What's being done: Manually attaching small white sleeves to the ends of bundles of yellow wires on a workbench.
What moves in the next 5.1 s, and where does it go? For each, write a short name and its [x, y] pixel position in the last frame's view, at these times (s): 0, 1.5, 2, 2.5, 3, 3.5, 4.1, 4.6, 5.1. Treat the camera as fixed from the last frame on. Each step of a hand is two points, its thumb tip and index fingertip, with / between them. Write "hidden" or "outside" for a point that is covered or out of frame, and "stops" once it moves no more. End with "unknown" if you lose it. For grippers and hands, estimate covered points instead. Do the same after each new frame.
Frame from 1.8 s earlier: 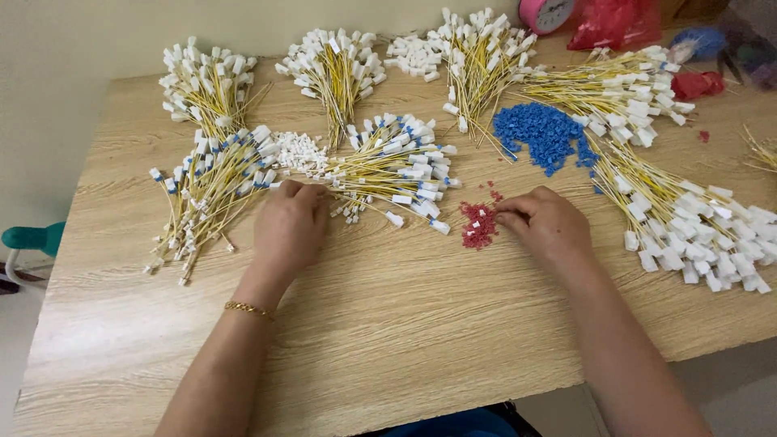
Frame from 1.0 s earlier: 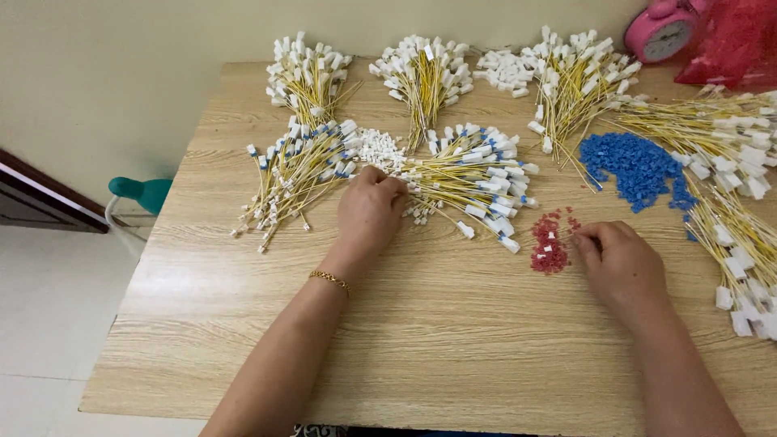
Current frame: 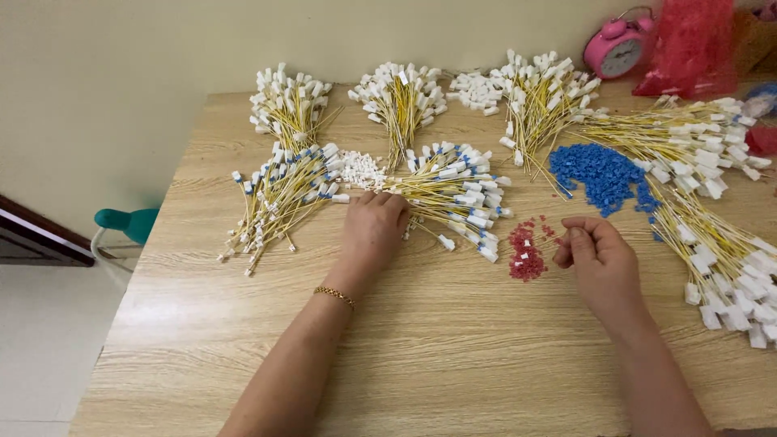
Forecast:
yellow wire with white connector: hidden hidden hidden hidden hidden hidden hidden [420, 193] [425, 217]
tiny red plastic piece: [556, 239] hidden hidden [436, 231] hidden hidden hidden hidden hidden
left hand: [408, 210]/[402, 210] [423, 226]/[423, 211] [428, 231]/[428, 214] [431, 236]/[431, 214] [267, 153]/[259, 139] [250, 202]/[240, 188] [419, 202]/[417, 198] [419, 198]/[420, 193] [423, 220]/[420, 198]
right hand: [575, 231]/[565, 224] [437, 231]/[438, 221] [440, 235]/[440, 228] [446, 237]/[440, 230] [559, 210]/[560, 204] [533, 236]/[545, 232] [552, 231]/[559, 226] [520, 212]/[519, 204] [435, 221]/[435, 211]

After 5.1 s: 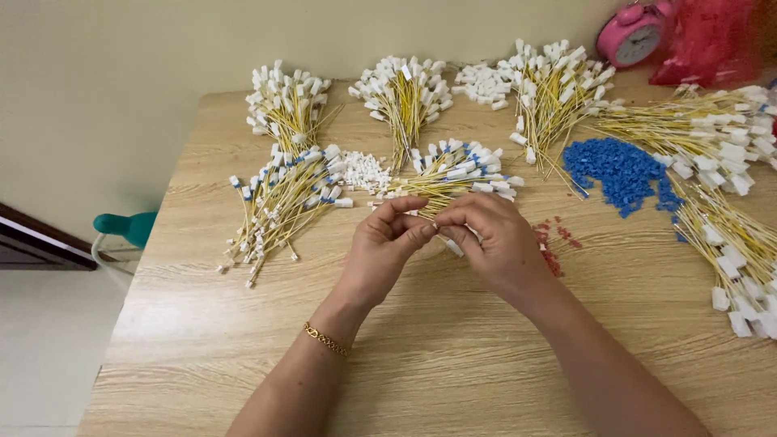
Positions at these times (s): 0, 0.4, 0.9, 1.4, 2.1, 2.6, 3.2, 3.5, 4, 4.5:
yellow wire with white connector: hidden hidden hidden hidden hidden hidden [404, 201] [417, 215] [438, 228] [443, 234]
left hand: [429, 227]/[425, 203] [431, 232]/[430, 207] [429, 235]/[428, 203] [354, 178]/[354, 164] [275, 197]/[271, 185] [415, 213]/[413, 205] [402, 201]/[406, 200] [411, 214]/[418, 208] [431, 229]/[427, 217] [436, 236]/[434, 224]
right hand: [441, 230]/[441, 219] [445, 237]/[446, 227] [451, 240]/[443, 232] [525, 178]/[522, 173] [561, 192]/[566, 189] [571, 185]/[576, 182] [537, 194]/[529, 189] [478, 229]/[473, 218] [463, 238]/[460, 228] [456, 242]/[457, 232]

